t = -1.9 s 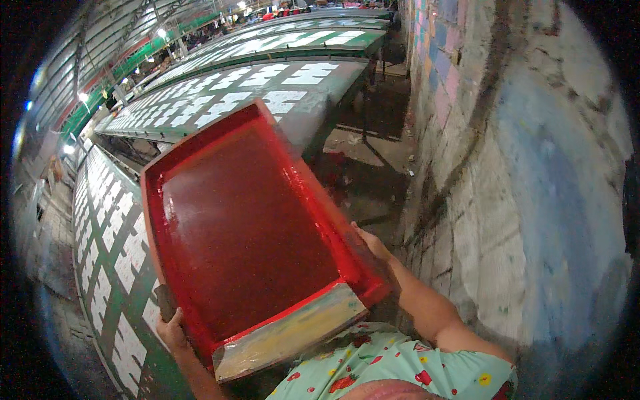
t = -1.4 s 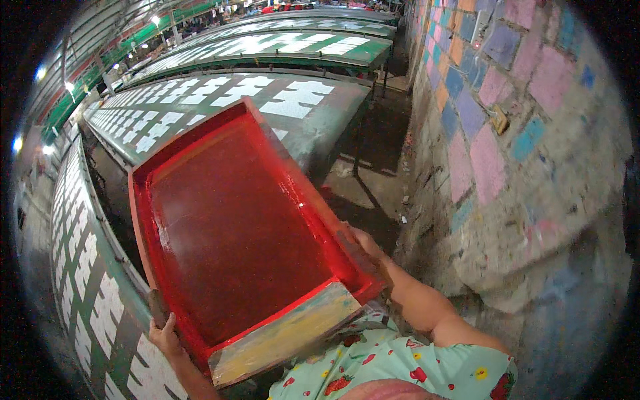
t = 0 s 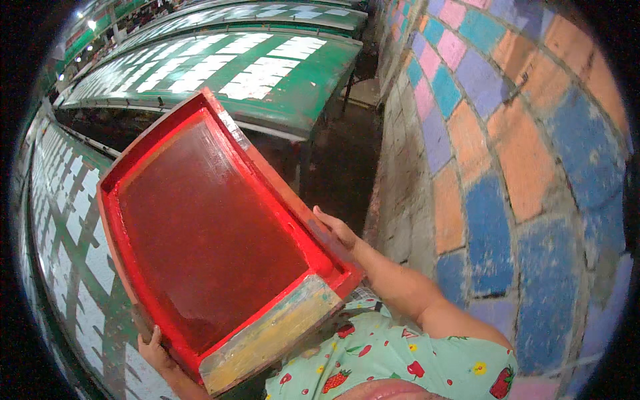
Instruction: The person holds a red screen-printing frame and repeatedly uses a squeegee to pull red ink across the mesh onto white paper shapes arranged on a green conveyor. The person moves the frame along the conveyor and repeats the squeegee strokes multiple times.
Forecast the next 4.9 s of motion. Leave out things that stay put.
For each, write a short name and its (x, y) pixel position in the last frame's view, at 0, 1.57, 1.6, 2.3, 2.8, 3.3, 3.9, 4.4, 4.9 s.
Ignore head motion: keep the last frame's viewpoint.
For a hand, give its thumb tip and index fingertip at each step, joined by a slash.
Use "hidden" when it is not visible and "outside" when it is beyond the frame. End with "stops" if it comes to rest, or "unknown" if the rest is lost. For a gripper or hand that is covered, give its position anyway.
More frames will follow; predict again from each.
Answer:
red screen-printing frame: (212, 238) (264, 354) (262, 354) (187, 300) (177, 289) (180, 289) (181, 288) (180, 291) (178, 296)
wooden squeegee: (270, 336) (334, 276) (329, 275) (227, 228) (213, 220) (205, 218) (203, 218) (194, 242) (167, 330)
left hand: (153, 327)/(146, 322) (389, 383)/(391, 397) (389, 381)/(393, 395) (278, 317)/(293, 333) (257, 302)/(269, 316) (243, 300)/(258, 309) (240, 334)/(249, 342) (248, 328)/(250, 340) (260, 313)/(259, 310)
right hand: (314, 205)/(289, 215) (205, 251)/(204, 267) (199, 254)/(199, 271) (142, 230)/(146, 240) (137, 225)/(139, 235) (198, 197)/(195, 211) (198, 208)/(198, 222) (190, 236)/(193, 250) (165, 329)/(167, 338)

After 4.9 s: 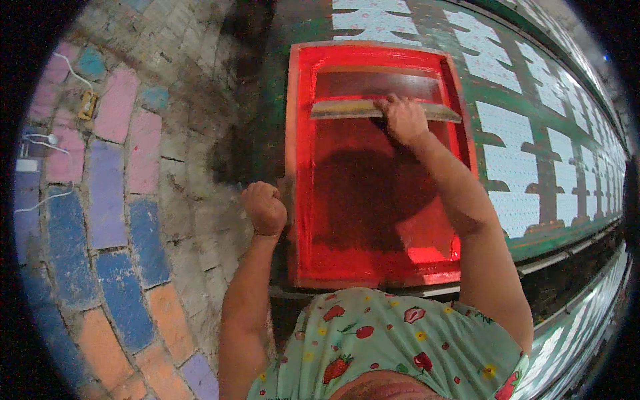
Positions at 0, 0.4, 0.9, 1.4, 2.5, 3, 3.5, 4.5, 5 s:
red screen-printing frame: (380, 160) (374, 158) (380, 164) (381, 172) (398, 175) (389, 167) (390, 168) (498, 168) (512, 171)
wooden squeegee: (386, 110) (382, 67) (393, 115) (395, 250) (384, 267) (384, 271) (387, 270) (489, 255) (503, 252)
left hand: (273, 192)/(276, 195) (269, 198)/(272, 200) (269, 189)/(271, 188) (275, 181)/(276, 181) (248, 176)/(248, 178) (255, 186)/(256, 186) (256, 177)/(258, 179) (398, 155)/(392, 174) (441, 160)/(425, 176)
right hand: (387, 110)/(382, 102) (384, 68)/(385, 63) (399, 118)/(401, 111) (400, 261)/(393, 243) (469, 273)/(474, 258) (463, 228)/(476, 205) (464, 223)/(473, 203) (539, 215)/(541, 203) (543, 214)/(548, 200)

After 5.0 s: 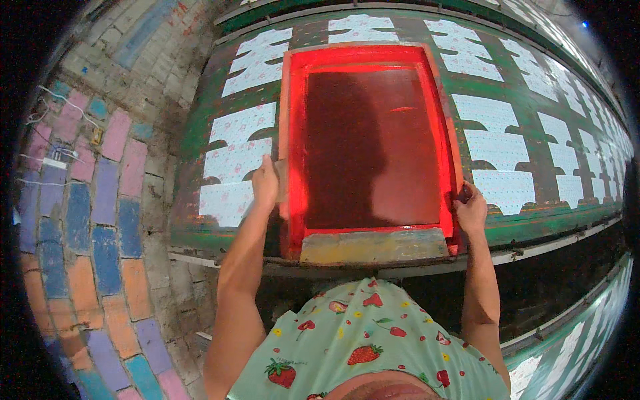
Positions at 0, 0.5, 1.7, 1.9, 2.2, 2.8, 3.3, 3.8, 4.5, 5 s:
wooden squeegee: (373, 246) (374, 244) (380, 173) (378, 126) (370, 85) (376, 96) (380, 204) (374, 244) stops
left hand: (266, 154)/(273, 172) (272, 157)/(277, 165) (282, 171)/(280, 175) (278, 180)/(277, 180) (274, 181)/(274, 183) (276, 179)/(277, 181) (283, 168)/(284, 172) (279, 164)/(280, 168) (265, 173)/(265, 174) (268, 178)/(268, 180)
right hand: (457, 200)/(463, 182) (396, 259)/(387, 244) (385, 177)/(377, 166) (383, 132)/(371, 119) (376, 86)/(368, 80) (380, 98)/(382, 96) (389, 213)/(375, 198) (370, 267)/(369, 241) (446, 234)/(451, 215) (448, 200)/(458, 173)

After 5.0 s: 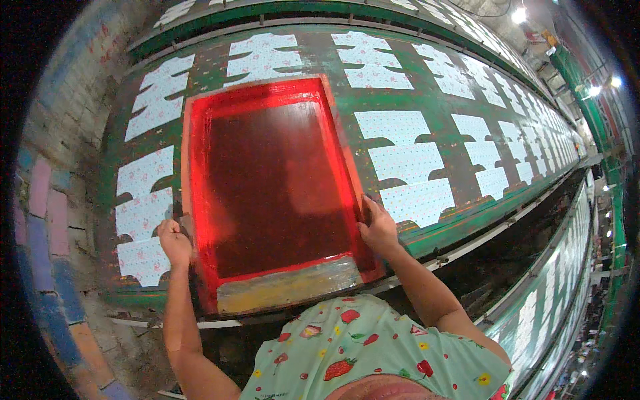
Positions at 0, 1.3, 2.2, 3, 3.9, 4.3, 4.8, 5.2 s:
red screen-printing frame: (275, 190) (377, 161) (411, 163) (405, 162) stops
wooden squeegee: (290, 286) (389, 248) (420, 241) (429, 228) (417, 179) (391, 117) (384, 92) (406, 140)
left hand: (175, 231)/(175, 233) (265, 177)/(268, 191) (327, 174)/(319, 192) (381, 329)/(386, 307) (357, 330)/(350, 325) (368, 338)/(361, 337) (379, 339)/(374, 340) (363, 330)/(357, 331)
right hand: (358, 224)/(366, 196) (443, 188)/(444, 170) (463, 196)/(465, 178) (439, 232)/(427, 221) (427, 187)/(414, 174) (397, 121)/(387, 113) (386, 93)/(377, 88) (410, 140)/(400, 134)

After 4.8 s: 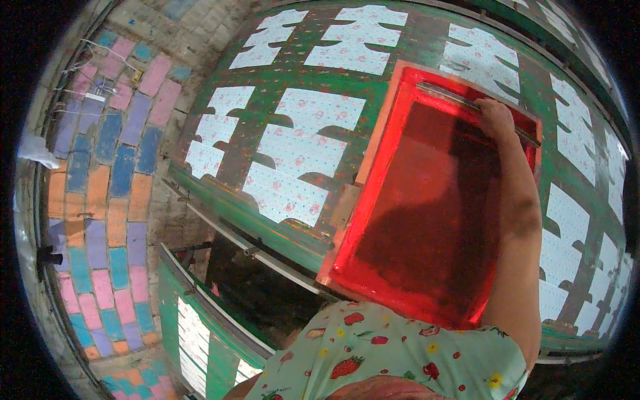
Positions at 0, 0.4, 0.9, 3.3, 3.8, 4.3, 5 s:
red screen-printing frame: (440, 195) (440, 195) (440, 195) (450, 216) (500, 223) (552, 258) (553, 255)
wooden squeegee: (480, 110) (467, 178) (419, 290) (400, 304) (451, 314) (507, 333) (519, 338)
left hand: (312, 332)/(309, 330) (310, 315)/(307, 312) (315, 302)/(312, 301) (350, 205)/(342, 196) (397, 209)/(389, 201) (485, 255)/(478, 244) (500, 265)/(494, 253)
right hand: (482, 112)/(474, 103) (472, 181)/(465, 168) (418, 302)/(418, 287) (495, 291)/(509, 276) (534, 297)/(544, 281) (562, 312)/(571, 300) (538, 342)/(550, 330)

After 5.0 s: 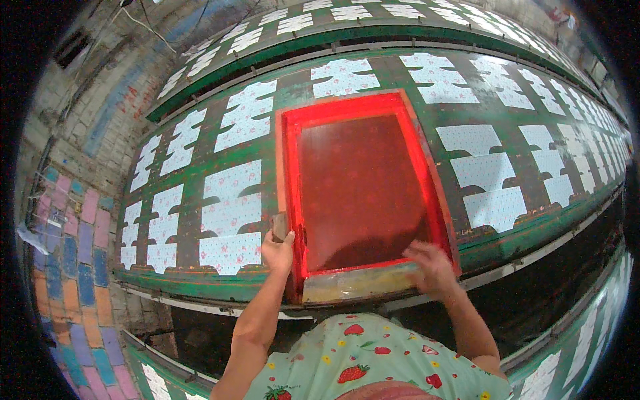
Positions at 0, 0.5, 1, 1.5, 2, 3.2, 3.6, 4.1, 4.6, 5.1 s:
red screen-printing frame: (362, 194) (361, 195) (352, 198) (357, 195) (355, 191) (359, 202) (362, 200) (362, 201) (362, 199) (381, 190)
wooden squeegee: (368, 283) (372, 272) (374, 279) (362, 179) (348, 115) (376, 268) (372, 281) (368, 282) (370, 285) (388, 278)
left hand: (292, 233)/(281, 228) (297, 228)/(285, 224) (289, 227)/(284, 221) (282, 234)/(278, 228) (279, 237)/(274, 234) (289, 226)/(282, 221) (296, 228)/(283, 225) (289, 230)/(277, 228) (289, 236)/(276, 233) (292, 229)/(284, 224)
right hand: (413, 275)/(409, 254) (378, 282)/(368, 268) (381, 288)/(372, 274) (370, 181)/(359, 174) (352, 115)/(346, 111) (381, 273)/(372, 264) (372, 300)/(371, 280) (449, 246)/(450, 230) (447, 235)/(449, 212) (462, 223)/(460, 205)

